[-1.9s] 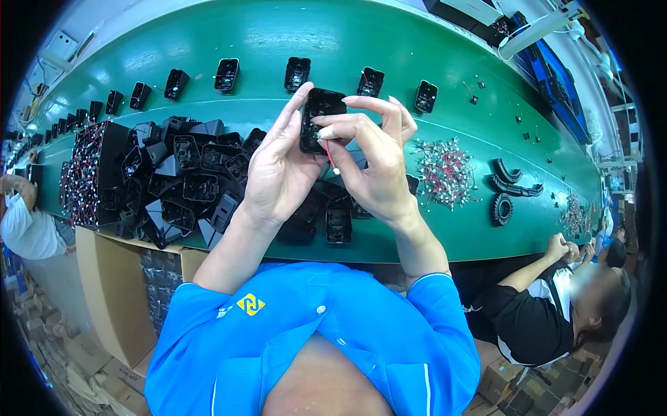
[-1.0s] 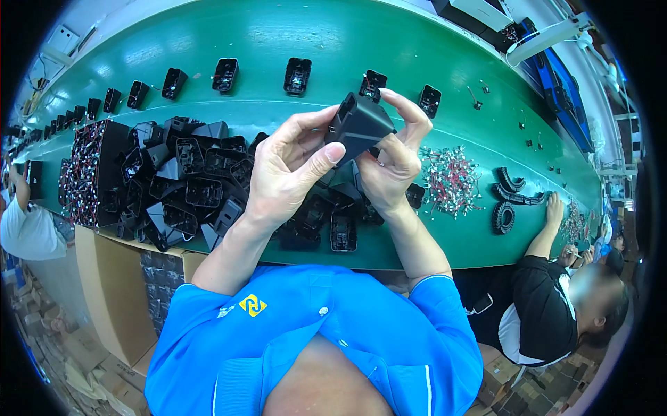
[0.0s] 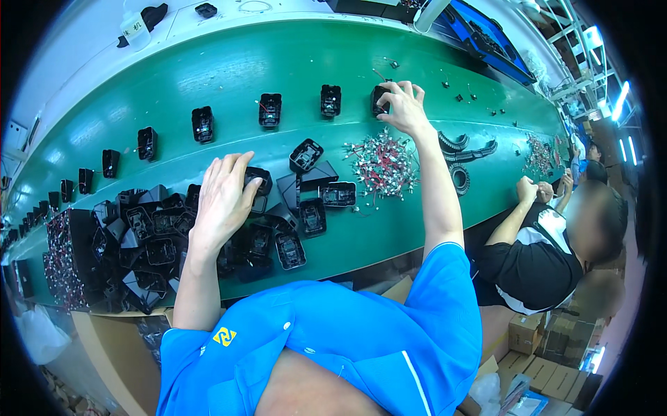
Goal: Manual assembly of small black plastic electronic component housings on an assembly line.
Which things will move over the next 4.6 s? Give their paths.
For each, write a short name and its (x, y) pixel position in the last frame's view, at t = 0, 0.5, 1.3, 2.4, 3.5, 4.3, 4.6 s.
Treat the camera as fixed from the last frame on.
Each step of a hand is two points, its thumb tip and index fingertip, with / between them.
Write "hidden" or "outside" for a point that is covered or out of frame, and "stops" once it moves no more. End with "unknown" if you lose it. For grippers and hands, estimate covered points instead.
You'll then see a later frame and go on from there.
black plastic housing: (381, 101) (359, 103) stops
black plastic housing: (257, 182) (262, 184) (172, 196) (177, 188) (204, 172) (407, 99) (409, 99)
small component with red wire: hidden (385, 83) (283, 181) (232, 177) hidden hidden hidden
left hand: (255, 184)/(249, 157) (251, 176)/(252, 164) (216, 162)/(230, 134) (201, 172)/(208, 140) (248, 192)/(231, 150) (295, 176)/(290, 148) (308, 159)/(305, 140)
right hand: (383, 118)/(384, 106) (386, 80)/(396, 79) (279, 182)/(282, 175) (242, 185)/(234, 179) (250, 182)/(244, 162) (400, 112)/(402, 101) (398, 115)/(401, 104)

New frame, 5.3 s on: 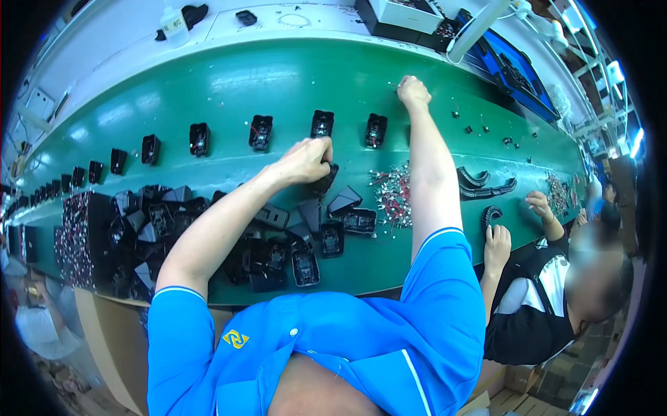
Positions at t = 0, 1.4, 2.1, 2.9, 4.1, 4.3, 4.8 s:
black plastic housing: (324, 177) (271, 173) (274, 168) (443, 130) stops
black plastic housing: (340, 199) (340, 199) (340, 199) (340, 199) (288, 164) (287, 166) (299, 173)
small component with red wire: (399, 87) (259, 197) hidden hidden hidden hidden hidden
small component with red wire: hidden hidden hidden hidden hidden (453, 130) (416, 106)
left hand: (321, 163)/(327, 156) (254, 182)/(255, 148) (262, 192)/(256, 161) (346, 221)/(350, 184) (285, 155)/(314, 142) (277, 161)/(309, 145) (269, 166)/(292, 141)
right hand: (399, 87)/(402, 88) (278, 193)/(273, 187) (281, 188)/(279, 176) (445, 144)/(447, 132) (452, 125)/(454, 124) (452, 130)/(454, 127) (418, 112)/(421, 107)

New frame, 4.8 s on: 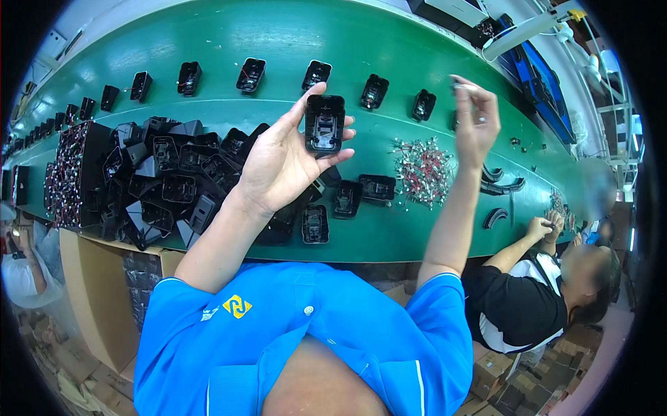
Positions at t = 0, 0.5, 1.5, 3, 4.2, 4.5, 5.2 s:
black plastic housing: (324, 124) (298, 119) (347, 135) (476, 124) stops
black plastic housing: hidden hidden hidden (342, 156) (287, 125) (298, 129) (348, 133)
small component with red wire: (456, 85) (302, 130) hidden hidden hidden hidden hidden
left hand: (302, 106)/(330, 87) (269, 108)/(291, 81) (337, 163)/(334, 113) (333, 163)/(335, 153) (269, 136)/(284, 108) (276, 140)/(291, 115) (323, 158)/(324, 119)
right hand: (457, 92)/(461, 88) (300, 140)/(304, 133) (331, 147)/(336, 129) (452, 91)/(462, 92) (300, 149)/(294, 142) (305, 155)/(299, 147) (329, 150)/(332, 135)

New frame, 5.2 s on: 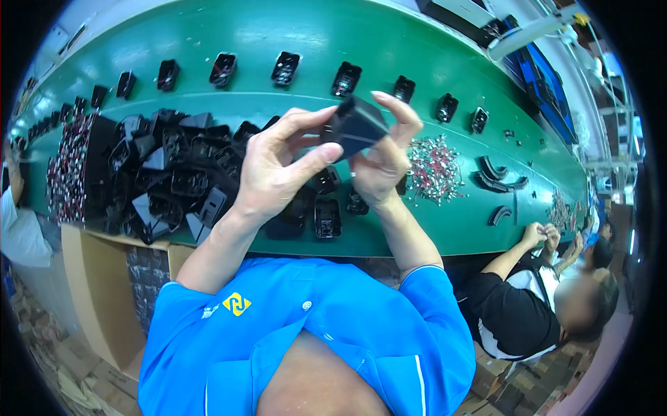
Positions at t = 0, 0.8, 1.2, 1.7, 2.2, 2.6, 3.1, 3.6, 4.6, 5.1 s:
black plastic housing: (355, 126) (504, 134) (485, 127) stops
black plastic housing: (246, 133) (254, 140) (250, 142) (255, 110) (302, 109) (293, 128) (311, 126) (310, 122) (457, 116) (511, 136)
small component with red wire: hidden (480, 109) (480, 109) (478, 96) (367, 139) (310, 137) (314, 144) (317, 144) hidden hidden
left hand: (333, 151)/(332, 112) (265, 140)/(265, 115) (254, 134)/(258, 114) (260, 109)/(267, 91) (298, 114)/(314, 93) (283, 125)/(286, 91) (290, 121)/(302, 92) (312, 126)/(304, 93) (393, 141)/(381, 93) (97, 204)/(88, 192)
right hand: (337, 143)/(340, 128) (493, 142)/(497, 135) (489, 126)/(496, 120) (471, 93)/(478, 96) (365, 149)/(369, 134) (318, 162)/(316, 150) (320, 153)/(317, 145) (321, 144)/(321, 133) (430, 127)/(446, 127) (504, 149)/(507, 140)

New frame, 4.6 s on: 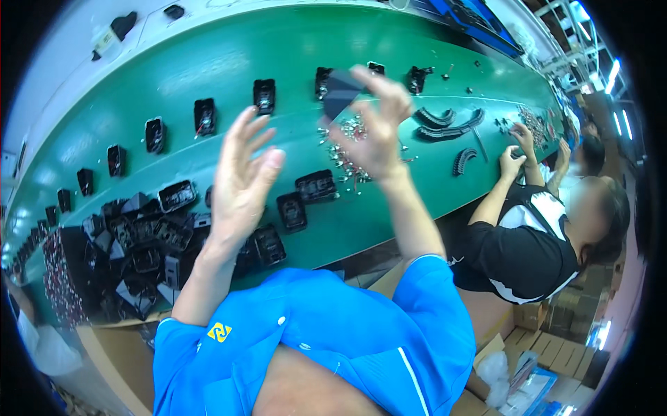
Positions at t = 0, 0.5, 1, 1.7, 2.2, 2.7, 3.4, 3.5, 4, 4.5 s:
black plastic housing: (341, 94) (449, 81) (438, 92) stops
left hand: (278, 155)/(254, 111) (84, 296)/(76, 289) (154, 348)/(150, 347) (197, 282)/(192, 275) (195, 284)/(191, 281) (183, 305)/(180, 302) (184, 294)/(184, 293) (182, 300)/(185, 299) (193, 283)/(194, 284) (175, 304)/(172, 302)
right hand: (333, 115)/(349, 108) (451, 97)/(451, 87) (453, 85)/(454, 65) (211, 353)/(208, 353) (201, 357)/(193, 355) stops

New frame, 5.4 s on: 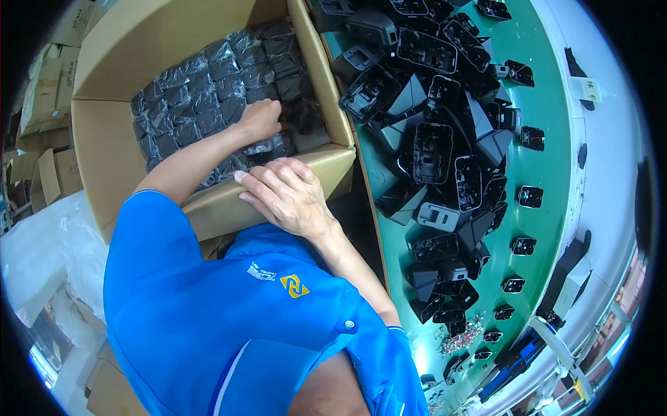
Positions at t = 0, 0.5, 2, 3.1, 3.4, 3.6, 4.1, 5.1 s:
clear plastic wrapping: (265, 146) (263, 154) (272, 125) (269, 114) (268, 87) (288, 77) (252, 106) (283, 76)
left hand: (289, 111)/(285, 107) (292, 122)/(288, 125) (301, 99)/(296, 94) (298, 84)/(301, 85) (286, 57)/(284, 57) (286, 56)/(285, 55) (266, 74)/(265, 68) (281, 51)/(281, 54)

